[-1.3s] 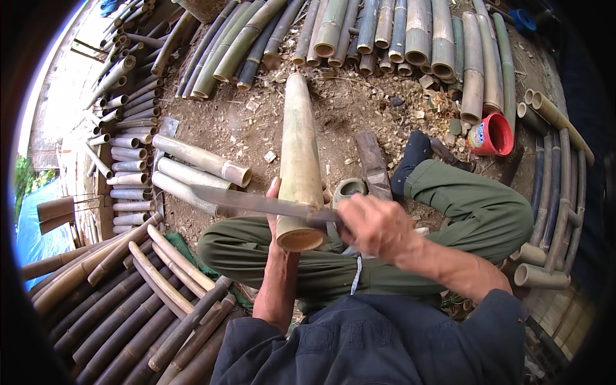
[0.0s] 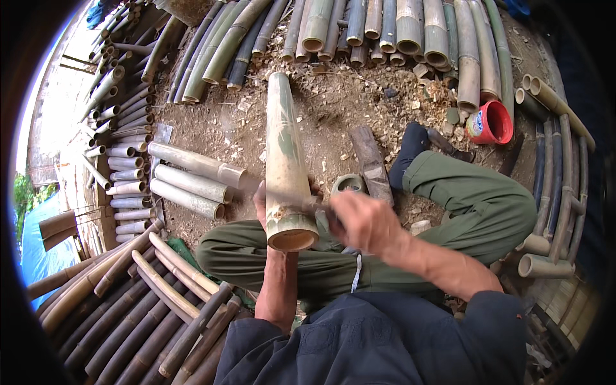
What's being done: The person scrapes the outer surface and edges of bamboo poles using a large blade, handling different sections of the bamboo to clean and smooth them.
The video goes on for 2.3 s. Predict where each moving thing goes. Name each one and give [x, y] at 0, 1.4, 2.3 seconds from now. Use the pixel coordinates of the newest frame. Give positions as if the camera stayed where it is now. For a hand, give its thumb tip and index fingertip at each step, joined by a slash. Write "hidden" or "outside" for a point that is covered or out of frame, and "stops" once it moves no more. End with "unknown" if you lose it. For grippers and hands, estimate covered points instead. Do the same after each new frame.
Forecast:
pale green scraped bamboo tube: [286, 162] [185, 180] [181, 175]
large machete blade: [284, 195] [573, 174] [472, 207]
left hand: [255, 181]/[296, 166] [209, 178]/[190, 188] [236, 170]/[222, 161]
right hand: [330, 220]/[337, 210] [568, 196]/[563, 197] [460, 227]/[473, 225]

